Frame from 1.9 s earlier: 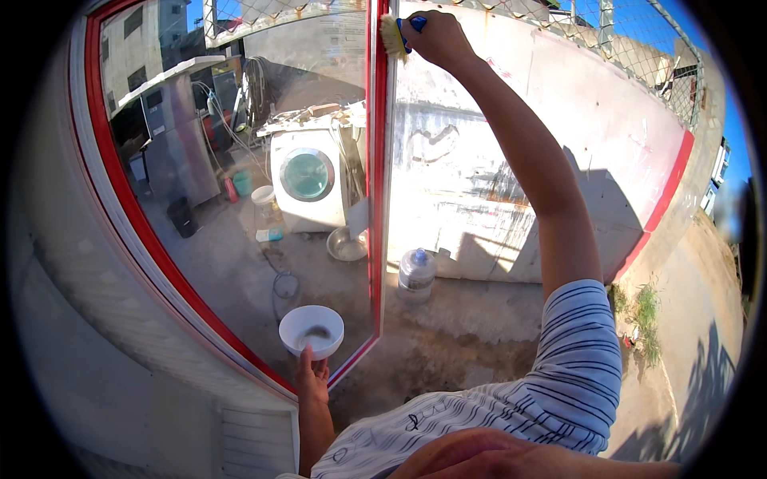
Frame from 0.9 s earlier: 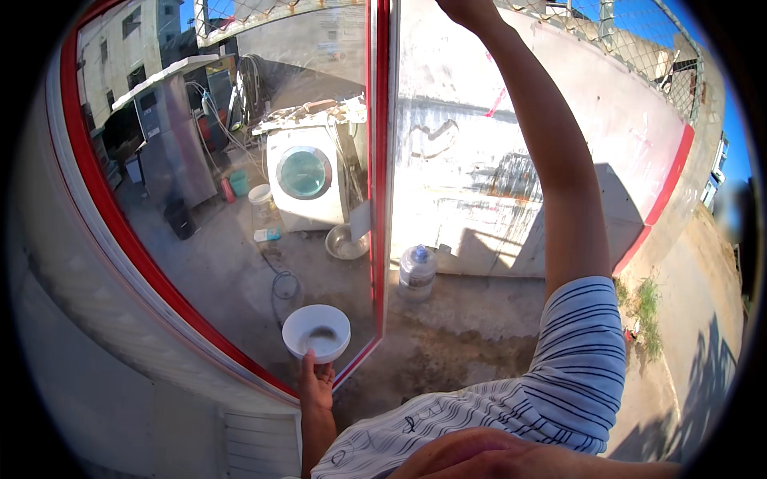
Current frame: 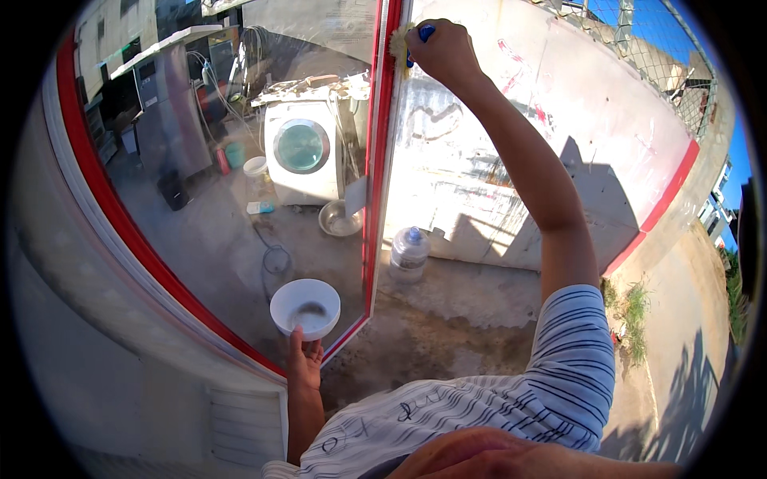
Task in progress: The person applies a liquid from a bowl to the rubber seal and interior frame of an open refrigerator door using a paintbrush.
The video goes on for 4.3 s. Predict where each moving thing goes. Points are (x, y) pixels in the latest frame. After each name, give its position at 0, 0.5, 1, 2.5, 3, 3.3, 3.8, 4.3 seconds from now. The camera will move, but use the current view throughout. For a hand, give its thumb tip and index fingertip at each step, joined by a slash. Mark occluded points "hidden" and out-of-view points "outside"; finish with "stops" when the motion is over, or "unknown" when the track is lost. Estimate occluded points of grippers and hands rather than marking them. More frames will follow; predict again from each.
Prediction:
blue and yellow paintbrush: (411, 44) (416, 72) (424, 105) (416, 119) (412, 139) (391, 234) (392, 232) (396, 211)
right hand: (412, 23)/(420, 30) (413, 54)/(423, 64) (423, 102)/(422, 101) (415, 131)/(414, 122) (412, 153)/(411, 143) (394, 236)/(393, 227) (394, 235)/(392, 228) (401, 209)/(399, 200)

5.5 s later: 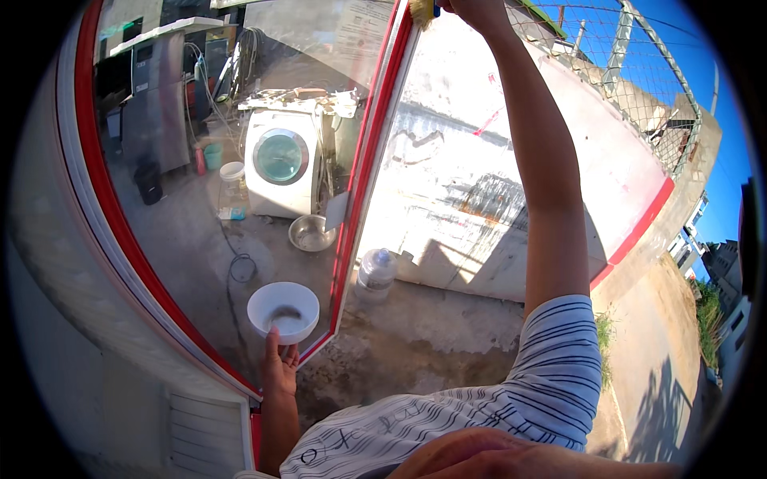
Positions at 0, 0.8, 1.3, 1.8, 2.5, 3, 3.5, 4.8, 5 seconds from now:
blue and yellow paintbrush: (431, 8) (418, 96) (393, 168) (374, 227) (367, 243) (363, 255) (361, 321) (370, 278) (369, 283)
left hand: (271, 331)/(277, 331) (266, 330)/(273, 332) (268, 326)/(276, 331) (265, 326)/(272, 331) (259, 330)/(267, 337) stops
right hand: outside (415, 91)/(415, 87) (419, 107)/(419, 99) (376, 234)/(376, 227) (365, 258)/(369, 247) (360, 269)/(365, 257) (367, 320)/(365, 319) (381, 282)/(373, 280) (379, 282)/(371, 281)

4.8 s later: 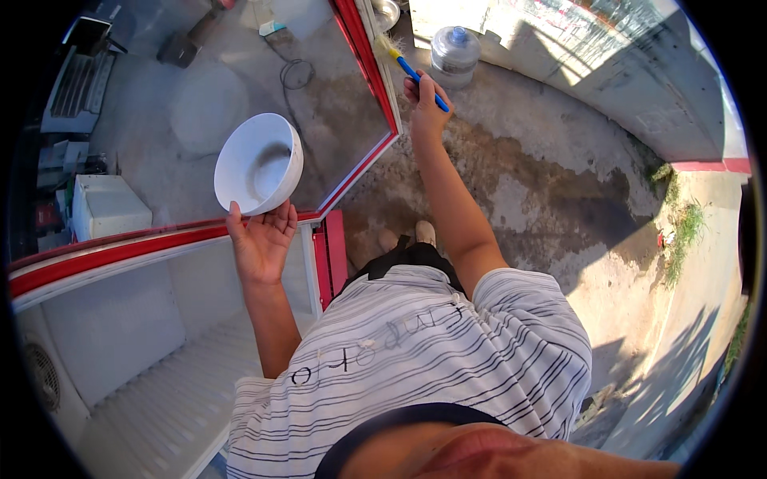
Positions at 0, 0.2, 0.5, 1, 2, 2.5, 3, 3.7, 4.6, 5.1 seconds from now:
white bowl: (259, 164) (258, 166) (259, 161) (264, 163) (273, 148) (276, 150) (275, 148) (278, 162) (271, 173) (270, 176)
blue and yellow paintbrush: (412, 73) (410, 80) (404, 90) (402, 91) outside hidden outside (388, 26) (386, 108) (401, 112)
left hand: (231, 206)/(266, 192) (231, 207)/(266, 192) (232, 203)/(268, 188) (235, 202)/(272, 190) (248, 184)/(280, 175) (254, 182)/(282, 173) (250, 185)/(281, 173) (254, 201)/(278, 187) (249, 205)/(267, 187) (249, 206)/(263, 186)

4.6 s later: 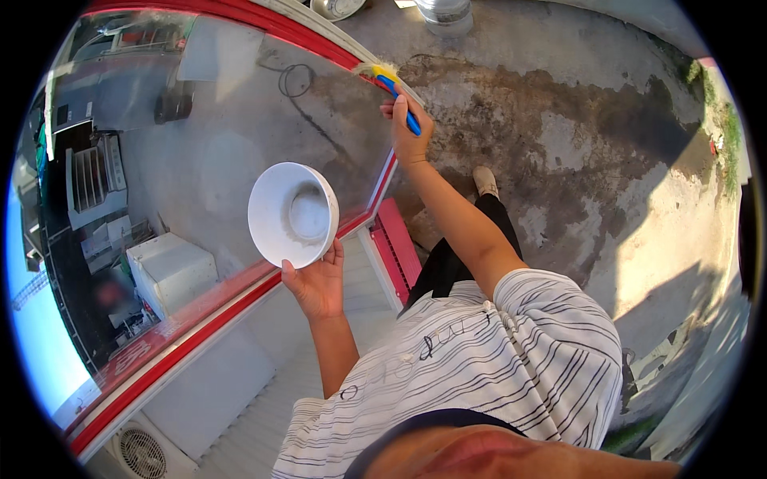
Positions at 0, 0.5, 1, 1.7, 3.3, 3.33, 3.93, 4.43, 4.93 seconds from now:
white bowl: (294, 216) (293, 219) (292, 214) (326, 203) (310, 178) (310, 179) (313, 187) (282, 194) (233, 241)
blue and yellow paintbrush: (393, 92) (413, 89) (425, 86) (411, 93) (388, 67) (383, 62) hidden hidden hidden
left hand: (281, 261)/(296, 227) (281, 263)/(292, 227) (282, 259)/(294, 223) (327, 234)/(327, 211) (302, 223)/(319, 196) (303, 224)/(320, 198) (313, 234)/(322, 207) (282, 238)/(299, 206) (231, 289)/(252, 244)
right hand: (402, 97)/(396, 86) (436, 95)/(422, 89) (439, 91)/(428, 88) (428, 95)/(415, 92) (410, 67)/(392, 64) (404, 62)/(384, 59) unknown

